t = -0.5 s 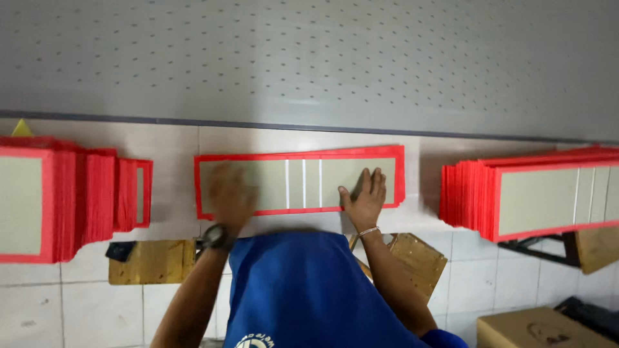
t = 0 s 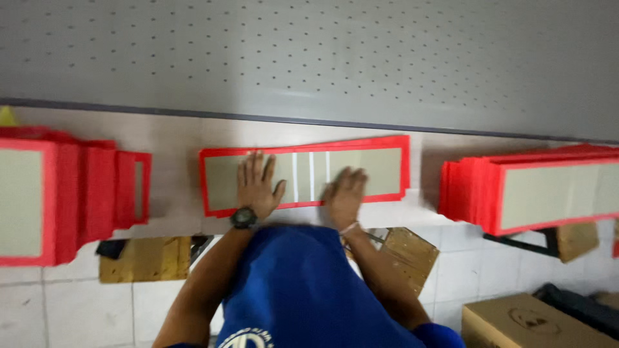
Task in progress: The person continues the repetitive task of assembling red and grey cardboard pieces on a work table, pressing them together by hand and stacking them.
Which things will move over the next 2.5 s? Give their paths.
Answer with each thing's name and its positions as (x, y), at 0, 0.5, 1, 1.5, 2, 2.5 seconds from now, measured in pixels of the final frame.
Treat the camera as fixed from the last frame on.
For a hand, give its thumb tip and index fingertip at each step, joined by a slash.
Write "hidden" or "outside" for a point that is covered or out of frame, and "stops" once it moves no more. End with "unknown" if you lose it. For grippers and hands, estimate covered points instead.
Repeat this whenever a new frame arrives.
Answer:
left hand: (288, 183)/(276, 157) (212, 166)/(187, 167) (210, 148)/(191, 160) (184, 192)/(191, 190) (184, 186)/(184, 183) (233, 143)/(192, 136)
right hand: (330, 188)/(348, 170) (392, 150)/(410, 158) (404, 144)/(397, 166) (446, 177)/(417, 177) (440, 178)/(418, 171) (394, 147)/(410, 149)

